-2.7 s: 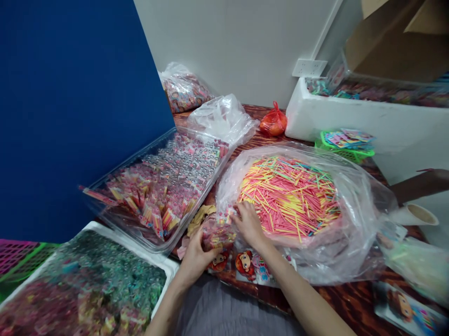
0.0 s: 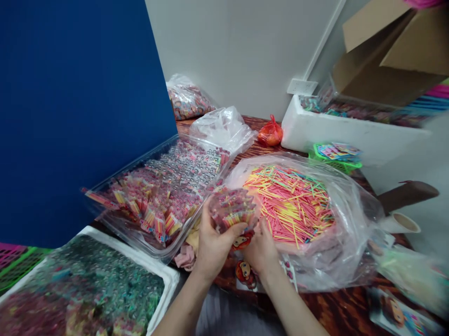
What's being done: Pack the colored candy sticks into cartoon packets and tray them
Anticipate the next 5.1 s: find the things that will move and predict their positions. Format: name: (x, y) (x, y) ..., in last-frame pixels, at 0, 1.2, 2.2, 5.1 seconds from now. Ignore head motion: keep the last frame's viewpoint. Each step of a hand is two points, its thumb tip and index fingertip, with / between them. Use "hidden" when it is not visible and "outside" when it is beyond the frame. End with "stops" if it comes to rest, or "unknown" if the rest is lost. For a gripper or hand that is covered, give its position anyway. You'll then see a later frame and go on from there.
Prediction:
stack of filled cartoon candy packets: (234, 215) (260, 277) (253, 245) (181, 139)
left hand: (243, 223)/(217, 197) (272, 296)/(261, 248) (267, 260)/(252, 228) (184, 144)/(181, 136)
right hand: (263, 214)/(241, 210) (243, 220)/(230, 187) (255, 262)/(261, 238) unknown

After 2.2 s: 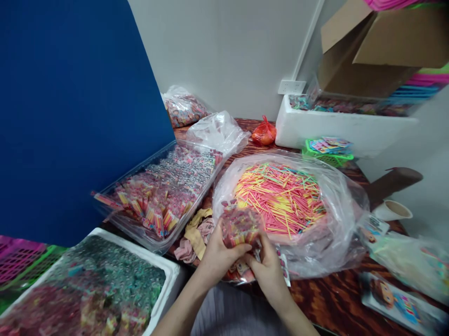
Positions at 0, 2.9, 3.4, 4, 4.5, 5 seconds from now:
stack of filled cartoon candy packets: (241, 233) (177, 146) (176, 148) (181, 147) stops
left hand: (250, 244)/(239, 218) (181, 149)/(178, 142) (180, 150)/(177, 138) (196, 157)/(194, 149) (205, 229)/(208, 213) (203, 232)/(204, 226)

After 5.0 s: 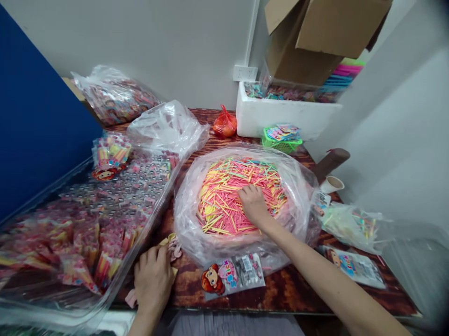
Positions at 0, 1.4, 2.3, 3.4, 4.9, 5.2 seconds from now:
clear cartoon girl packet: (232, 274) (232, 274) (232, 274) (232, 274) (215, 264) (214, 261)
left hand: (165, 258)/(166, 249) (214, 218)/(212, 204) (259, 228)/(259, 211) (230, 252)/(236, 249) (210, 233)/(210, 245) (216, 237)/(213, 240)
right hand: (241, 196)/(239, 196) (243, 197)/(246, 205) (252, 231)/(248, 231) (261, 220)/(261, 222) (256, 232)/(252, 232) (256, 233)/(252, 233)

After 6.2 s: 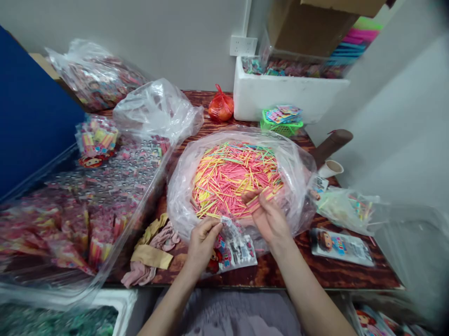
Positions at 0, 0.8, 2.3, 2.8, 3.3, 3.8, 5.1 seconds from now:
clear cartoon girl packet: (222, 239) (217, 247) (213, 247) (214, 248) (208, 249) (184, 236) (173, 239)
small bunch of pink and yellow candy sticks: (261, 197) (236, 201) (218, 231) (219, 237) (211, 240) (185, 223) (178, 222)
left hand: (221, 225)/(224, 230) (221, 228)/(225, 236) (210, 228)/(216, 220) (212, 230)/(219, 225) (207, 229)/(215, 223) (180, 217)/(184, 217) (218, 202)/(212, 183)
right hand: (259, 195)/(256, 195) (240, 192)/(235, 194) (236, 215)/(238, 212) (228, 217)/(233, 203) (217, 230)/(211, 230) (241, 193)/(235, 193) (238, 199)/(240, 205)

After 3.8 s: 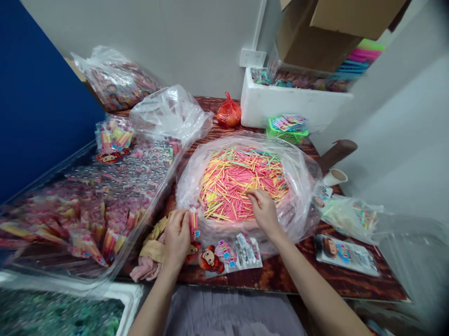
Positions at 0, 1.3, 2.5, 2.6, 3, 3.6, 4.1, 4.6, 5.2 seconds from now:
clear cartoon girl packet: (193, 233) (181, 236) stops
clear cartoon girl packet: (229, 255) (229, 255) (229, 255) (229, 255) (229, 255) (228, 255) (217, 238) (222, 237) (225, 237)
small bunch of pink candy sticks: hidden hidden (264, 217) (262, 219) (261, 221) (261, 223) (261, 223) (261, 221) (256, 199)
left hand: (190, 215)/(193, 215) (229, 201)/(223, 183) (237, 243)/(239, 236) (235, 250)/(237, 237) (231, 245)/(231, 250) (226, 240)/(230, 232) (221, 229)/(226, 227) (228, 221)/(232, 220) (229, 221)/(235, 222)
right hand: (249, 195)/(243, 195) (247, 200)/(248, 206) (260, 217)/(257, 218) (259, 219)/(256, 220) (257, 220)/(255, 222) (257, 221)/(254, 224) (256, 221)/(254, 224) (256, 220)/(254, 222) (255, 193)/(252, 195)

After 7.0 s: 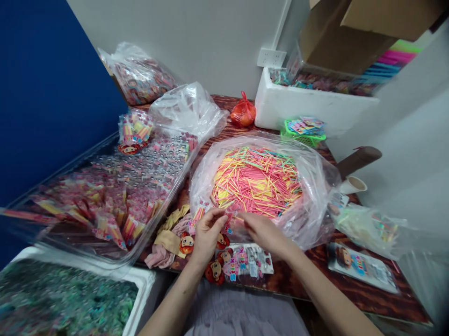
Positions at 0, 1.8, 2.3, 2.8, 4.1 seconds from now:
clear cartoon girl packet: (228, 230) (195, 231) stops
small bunch of pink candy sticks: (232, 219) (197, 215) stops
right hand: (247, 224)/(235, 217) (269, 191)/(264, 193) (252, 182)/(250, 180) (263, 178)/(261, 181) (263, 205)/(258, 207)

